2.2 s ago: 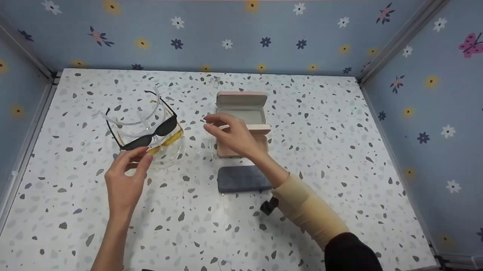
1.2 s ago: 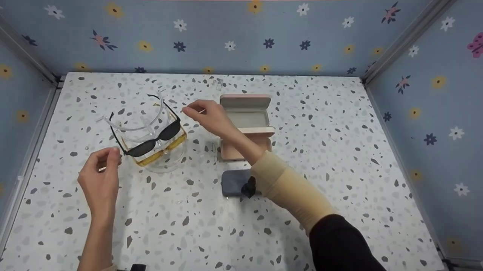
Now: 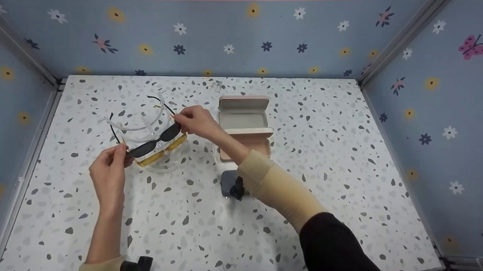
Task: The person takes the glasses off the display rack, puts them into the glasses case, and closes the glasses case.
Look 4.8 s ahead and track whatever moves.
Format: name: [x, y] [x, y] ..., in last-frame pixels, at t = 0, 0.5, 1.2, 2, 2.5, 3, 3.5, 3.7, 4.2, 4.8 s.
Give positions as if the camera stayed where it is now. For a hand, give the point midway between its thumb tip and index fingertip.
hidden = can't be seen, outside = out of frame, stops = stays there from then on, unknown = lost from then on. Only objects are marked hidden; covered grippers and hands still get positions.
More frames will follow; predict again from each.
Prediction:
dark sunglasses: [156, 141] [161, 141] [184, 139] [207, 139] [220, 140] [229, 142] [236, 143] [239, 143] [243, 142] [247, 143]
left hand: [122, 142] [126, 145] [154, 152] [183, 156] [197, 157] [203, 152] [205, 146] [206, 143] [211, 140] [217, 138]
right hand: [170, 118] [175, 117] [188, 113] [204, 110] [218, 111] [233, 111] [247, 117] [252, 119] [261, 125] [265, 134]

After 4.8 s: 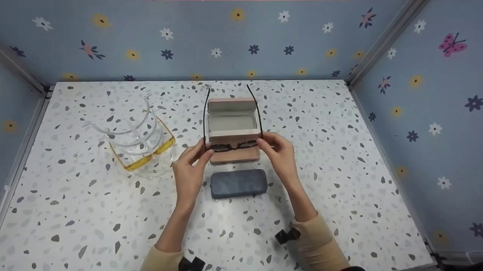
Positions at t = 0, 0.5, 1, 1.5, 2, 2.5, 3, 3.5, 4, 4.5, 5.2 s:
dark sunglasses: [234, 145] [237, 149] [237, 151] stops
left hand: [203, 141] [207, 143] [207, 145] [206, 146] [207, 146] [208, 146] stops

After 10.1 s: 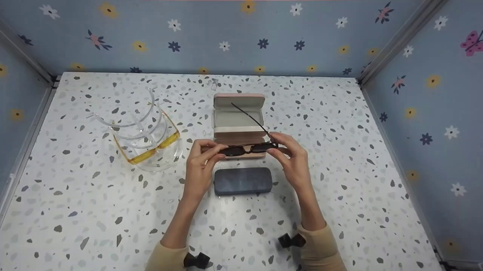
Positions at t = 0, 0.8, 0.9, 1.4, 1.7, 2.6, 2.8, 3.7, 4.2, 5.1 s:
left hand: [221, 148] [221, 147] [221, 147] [221, 147] [221, 148] [220, 148] [220, 149] [217, 142] [215, 138] [215, 138]

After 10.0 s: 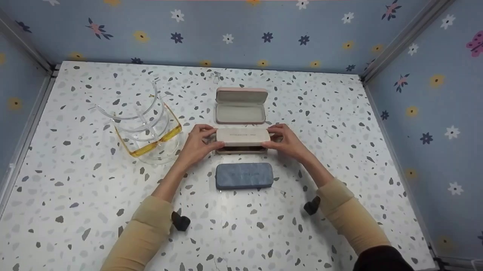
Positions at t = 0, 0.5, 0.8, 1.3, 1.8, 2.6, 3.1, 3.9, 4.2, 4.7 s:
yellow glasses: [159, 141] [159, 141] [159, 141] [159, 141] [159, 141] [159, 141] [159, 141] [159, 142] [159, 142] [170, 142]
left hand: [215, 133] [215, 137] [215, 138] [210, 135] [189, 142] [144, 145] [119, 141] [122, 141] [124, 141] [135, 146]
right hand: [258, 135] [257, 140] [256, 140] [257, 124] [237, 115] [206, 109] [184, 109] [169, 118] [170, 119] [177, 117]

